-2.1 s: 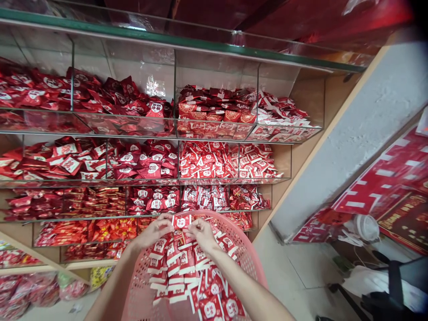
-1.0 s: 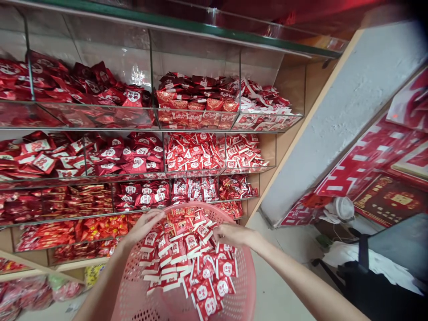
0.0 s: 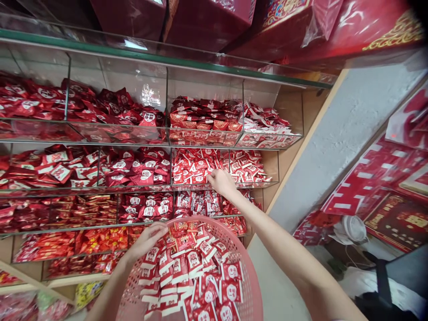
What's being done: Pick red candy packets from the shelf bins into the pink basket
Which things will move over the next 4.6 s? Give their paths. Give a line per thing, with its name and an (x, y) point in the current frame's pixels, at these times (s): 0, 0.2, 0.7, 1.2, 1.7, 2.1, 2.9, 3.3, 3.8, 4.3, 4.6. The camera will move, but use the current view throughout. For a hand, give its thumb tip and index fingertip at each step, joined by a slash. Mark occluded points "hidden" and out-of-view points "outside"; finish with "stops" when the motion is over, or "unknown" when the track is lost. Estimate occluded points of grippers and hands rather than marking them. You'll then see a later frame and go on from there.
pink plastic basket: (191, 284) (190, 284) (187, 289) (188, 290) (188, 288) (188, 290) (188, 286) (188, 288) (187, 291) stops
red and white candy packet: hidden (209, 175) (212, 188) (220, 262) (217, 267) (217, 275) stops
right hand: (209, 176)/(212, 183) (206, 178)/(209, 182) (220, 187)/(222, 195) (229, 259)/(231, 264) (229, 262)/(230, 267) (229, 270)/(228, 276) (215, 183)/(215, 178) (210, 183)/(209, 172) (210, 173)/(212, 164) (219, 258)/(218, 250) (236, 278)/(230, 267)

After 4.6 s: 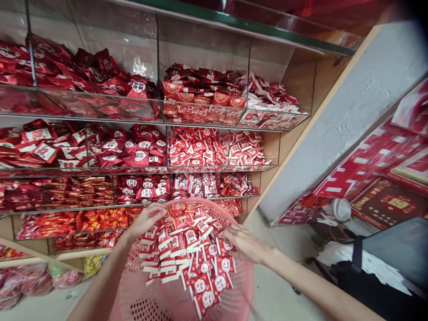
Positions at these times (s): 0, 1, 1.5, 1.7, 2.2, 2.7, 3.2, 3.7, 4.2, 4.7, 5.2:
red and white candy packet: hidden hidden (222, 149) (216, 156) (180, 217) (171, 219) (171, 218) (170, 217) (167, 216) (189, 209) hidden
left hand: (166, 213)/(167, 214) (165, 213)/(166, 216) (165, 213)/(167, 215) (166, 212)/(167, 215) (166, 215)/(169, 214) (165, 217)/(167, 216) (164, 216)/(165, 218) (164, 215)/(165, 217) (162, 214)/(164, 215) (161, 206)/(167, 209) (162, 208)/(168, 210)
right hand: (230, 252)/(225, 243) (223, 149)/(220, 153) (227, 144)/(225, 148) (223, 152)/(225, 159) (185, 210)/(188, 215) (177, 212)/(179, 218) (176, 212)/(178, 216) (175, 210)/(176, 213) (169, 212)/(171, 212) (191, 206)/(189, 204) (224, 279)/(222, 277)

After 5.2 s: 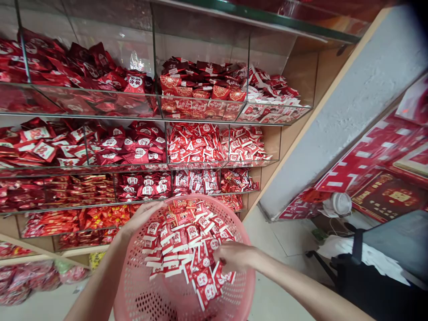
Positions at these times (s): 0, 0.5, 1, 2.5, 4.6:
pink plastic basket: (185, 262) (186, 259) (187, 255) (186, 259) (188, 241)
right hand: (225, 273)/(224, 270) (218, 293)/(214, 295) (198, 247)/(195, 248) (207, 186)/(210, 190) unknown

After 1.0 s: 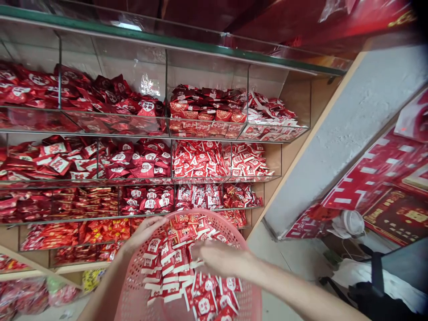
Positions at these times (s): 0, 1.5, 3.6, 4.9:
pink plastic basket: (188, 276) (188, 282) (190, 261) (190, 247)
right hand: (200, 268)/(197, 268) (211, 201)/(213, 207) unknown

